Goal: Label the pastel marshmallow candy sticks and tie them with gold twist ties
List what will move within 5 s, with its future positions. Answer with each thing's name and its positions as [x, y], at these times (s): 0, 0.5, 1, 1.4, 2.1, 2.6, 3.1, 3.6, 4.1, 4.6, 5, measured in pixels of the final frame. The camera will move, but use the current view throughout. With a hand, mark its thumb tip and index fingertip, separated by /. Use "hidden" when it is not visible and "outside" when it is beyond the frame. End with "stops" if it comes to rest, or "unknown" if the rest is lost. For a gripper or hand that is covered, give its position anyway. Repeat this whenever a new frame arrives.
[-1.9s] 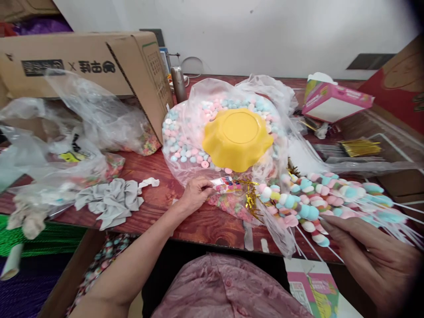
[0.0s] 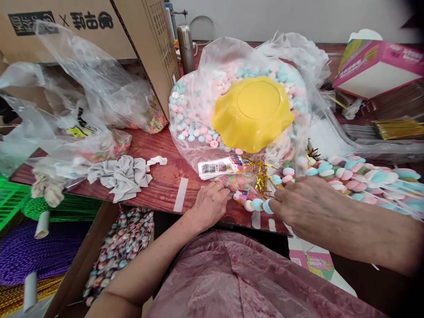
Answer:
pastel marshmallow candy stick: [257, 204] [255, 204] [295, 180] [241, 172] [224, 182] [225, 184] [240, 180] [270, 206] [270, 214] [268, 208] [265, 219]
clear printed candy wrapper: [237, 187] [238, 194] [237, 192] [238, 197] [234, 199] [232, 202] [236, 201] [234, 201] [236, 205] [236, 207] [236, 210]
left hand: [228, 195]/[229, 197] [228, 194]/[229, 199] [227, 196]/[223, 199] [234, 199]/[228, 203] [228, 200]/[230, 199] [228, 201]/[228, 206] [228, 205]/[224, 207] [231, 204]/[224, 206] [231, 206]/[225, 208] [233, 213]/[229, 216] [231, 208]/[225, 211]
right hand: [288, 208]/[285, 215] [280, 202]/[276, 208] [309, 206]/[302, 207] [259, 195]/[255, 202] [246, 200]/[243, 206] [246, 203]/[245, 209] [264, 202]/[258, 207] [310, 227]/[305, 231] [312, 234]/[305, 232] [310, 232]/[303, 228] [312, 239]/[301, 236]

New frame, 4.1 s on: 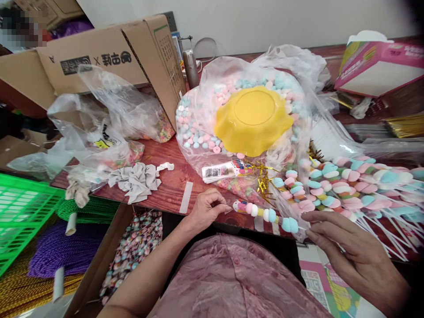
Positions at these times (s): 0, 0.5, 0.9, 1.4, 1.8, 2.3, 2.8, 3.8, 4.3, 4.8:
pastel marshmallow candy stick: [270, 216] [267, 209] [266, 220] [258, 213] [246, 214] [237, 213] [239, 211] [240, 222] [239, 218] [241, 226]
clear printed candy wrapper: [237, 207] [237, 209] [237, 212] [237, 210] [227, 211] [223, 208] [228, 214] [228, 227] [232, 214] [236, 224]
left hand: [232, 207]/[226, 210] [234, 214]/[231, 218] [232, 210]/[226, 212] [236, 213]/[237, 200] [240, 228]/[236, 200] [225, 210]/[222, 212] [240, 225]/[230, 217] [229, 273]/[230, 235] [240, 228]/[235, 217] [247, 259]/[234, 232]
right hand: [312, 234]/[306, 234] [310, 233]/[302, 229] [313, 240]/[302, 237] [302, 228]/[293, 226] [289, 225]/[281, 224] [281, 228]/[269, 229] [283, 214]/[275, 221] [283, 212]/[271, 216] [277, 227]/[272, 237] [277, 237]/[267, 238]

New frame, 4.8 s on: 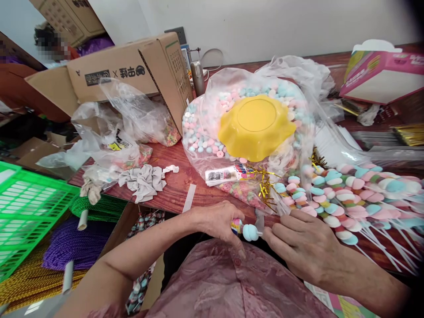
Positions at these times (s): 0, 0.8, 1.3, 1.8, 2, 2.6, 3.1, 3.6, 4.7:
pastel marshmallow candy stick: [240, 228] [238, 222] [234, 216] [234, 215] [233, 209] [229, 220] [223, 224] [225, 220] [223, 221]
clear printed candy wrapper: [236, 226] [228, 222] [228, 216] [228, 215] [223, 208] [217, 215] [210, 216] [210, 211] [221, 221]
left hand: [245, 261]/[233, 234] [233, 252]/[230, 239] [241, 234]/[236, 223] [243, 239]/[244, 221] [243, 225]/[231, 201] [224, 223]/[221, 234] [223, 234]/[224, 242] [226, 224]/[224, 234] [228, 226]/[220, 223]
right hand: [274, 240]/[265, 241] [276, 222]/[268, 224] [269, 219]/[257, 220] [265, 219]/[255, 222] [267, 217]/[256, 216] [259, 239]/[251, 235] [256, 252]/[240, 243] [252, 243]/[235, 239] [257, 232]/[238, 230]

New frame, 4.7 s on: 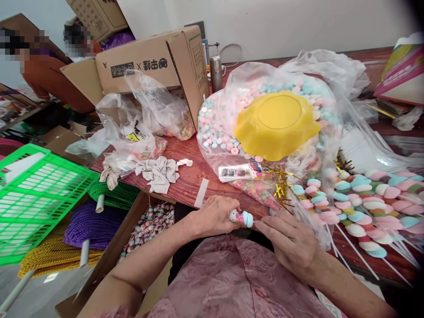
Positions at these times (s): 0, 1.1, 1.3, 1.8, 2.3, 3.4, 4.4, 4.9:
pastel marshmallow candy stick: [237, 216] [239, 222] [239, 221] [239, 209] [232, 196] [229, 198] [230, 196] [230, 200]
clear printed candy wrapper: [235, 216] [237, 221] [236, 221] [231, 204] [225, 190] [222, 193] [225, 193] [224, 196]
left hand: [242, 223]/[233, 219] [243, 232]/[234, 221] [243, 230]/[236, 220] [237, 204]/[242, 201] [236, 209]/[234, 214] [229, 211]/[229, 219] [242, 213]/[242, 222] [235, 211]/[236, 219]
right hand: [274, 230]/[255, 227] [271, 235]/[259, 245] [266, 230]/[252, 237] [258, 223]/[256, 234] [252, 215]/[245, 217] [250, 218]/[242, 216] [252, 217]/[244, 213] [252, 215]/[246, 219]

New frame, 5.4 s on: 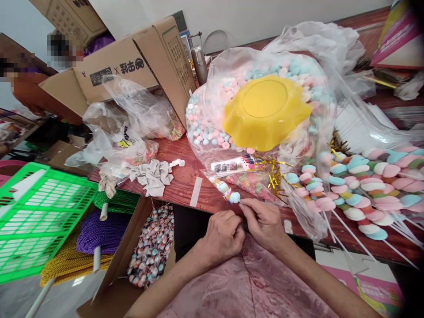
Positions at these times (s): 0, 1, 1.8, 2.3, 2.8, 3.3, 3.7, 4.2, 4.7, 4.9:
pastel marshmallow candy stick: [225, 190] [220, 200] [226, 205] [228, 204] [227, 201] [225, 192] [228, 204] [227, 205] [222, 205] [222, 202]
clear printed candy wrapper: [221, 185] [212, 196] [207, 193] [208, 193] [211, 189] [219, 189] [224, 205] [221, 206] stops
left hand: [237, 223]/[239, 231] [225, 214]/[225, 216] [222, 208]/[225, 214] [226, 206]/[227, 214] [225, 200]/[226, 206] [221, 202]/[229, 186] [232, 208]/[228, 208] [225, 211]/[218, 210] [231, 220]/[220, 213] [238, 220]/[224, 213]
right hand: [246, 206]/[238, 205] [241, 214]/[238, 215] [241, 214]/[236, 216] [239, 211]/[235, 214] [241, 210]/[230, 205] [249, 206]/[236, 200] [255, 203]/[245, 202] [250, 196]/[254, 205] [239, 191]/[234, 193] [235, 181]/[230, 176]

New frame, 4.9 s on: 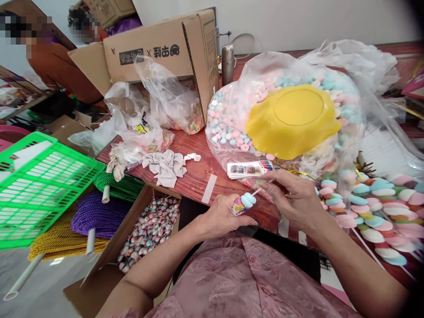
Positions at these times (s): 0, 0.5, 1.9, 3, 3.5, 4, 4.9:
pastel marshmallow candy stick: [244, 202] [254, 192] [264, 187] [266, 200] [266, 206] [269, 210] [253, 200]
clear printed candy wrapper: [238, 207] [249, 199] [257, 195] [261, 207] [264, 209] [267, 212] [253, 201]
left hand: [259, 223]/[242, 214] [259, 206]/[250, 199] [272, 204]/[267, 193] [282, 235]/[271, 220] [293, 239]/[285, 215] [294, 226]/[289, 205] [259, 185]/[261, 188]
right hand: [264, 184]/[257, 178] [263, 200]/[254, 195] [270, 196]/[271, 200] [292, 170]/[298, 170] [288, 183]/[290, 182] [281, 193]/[280, 193] [258, 194]/[258, 195]

